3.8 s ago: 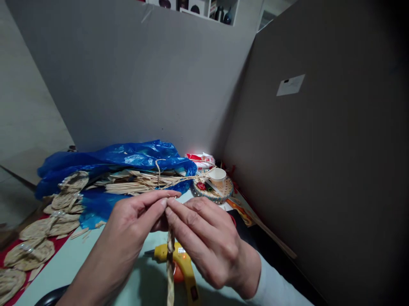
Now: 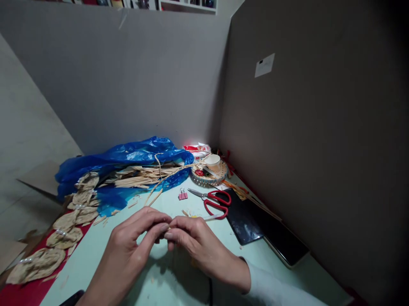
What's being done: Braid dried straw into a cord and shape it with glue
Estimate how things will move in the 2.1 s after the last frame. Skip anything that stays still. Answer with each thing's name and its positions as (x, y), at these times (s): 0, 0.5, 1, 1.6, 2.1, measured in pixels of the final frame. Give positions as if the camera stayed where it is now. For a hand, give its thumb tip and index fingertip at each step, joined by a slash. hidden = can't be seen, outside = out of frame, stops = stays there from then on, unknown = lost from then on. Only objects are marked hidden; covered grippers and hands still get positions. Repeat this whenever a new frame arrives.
braided straw cord: (166, 233) (170, 242) (181, 221) (193, 239) (174, 246)
left hand: (166, 220)/(171, 228) (167, 238)/(170, 229) (160, 221)/(162, 220) (173, 234)/(174, 233) (175, 239)/(173, 243)
right hand: (163, 231)/(169, 246) (165, 246)/(171, 235) (180, 232)/(174, 227) (177, 241)/(172, 245) (180, 252)/(172, 253)

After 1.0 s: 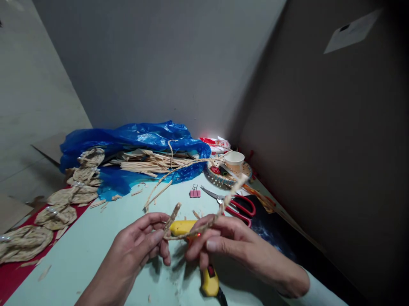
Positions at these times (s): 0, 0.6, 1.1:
braided straw cord: (198, 229) (213, 260) (186, 264)
left hand: (169, 222)/(170, 220) (185, 245)/(185, 242) (187, 253)/(183, 256)
right hand: (200, 249)/(190, 237) (191, 258)/(183, 262) (200, 285)/(183, 277)

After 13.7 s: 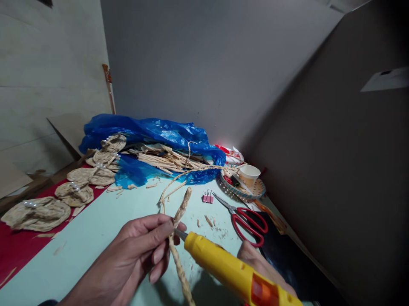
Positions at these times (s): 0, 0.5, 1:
braided straw cord: (174, 247) (172, 247) (177, 228)
yellow hot glue gun: (240, 275) (236, 271) (241, 220)
left hand: (183, 221)/(177, 228) (186, 222)/(177, 228) (163, 212)/(163, 207)
right hand: (220, 305)/(247, 301) (231, 284)/(242, 299) (245, 219)/(235, 238)

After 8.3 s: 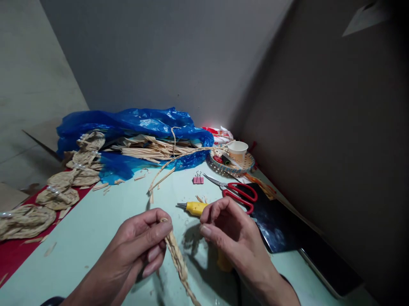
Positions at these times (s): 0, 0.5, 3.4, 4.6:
right hand: (201, 226)/(212, 224) (182, 252)/(197, 256) (189, 270)/(174, 259) (173, 275)/(180, 294)

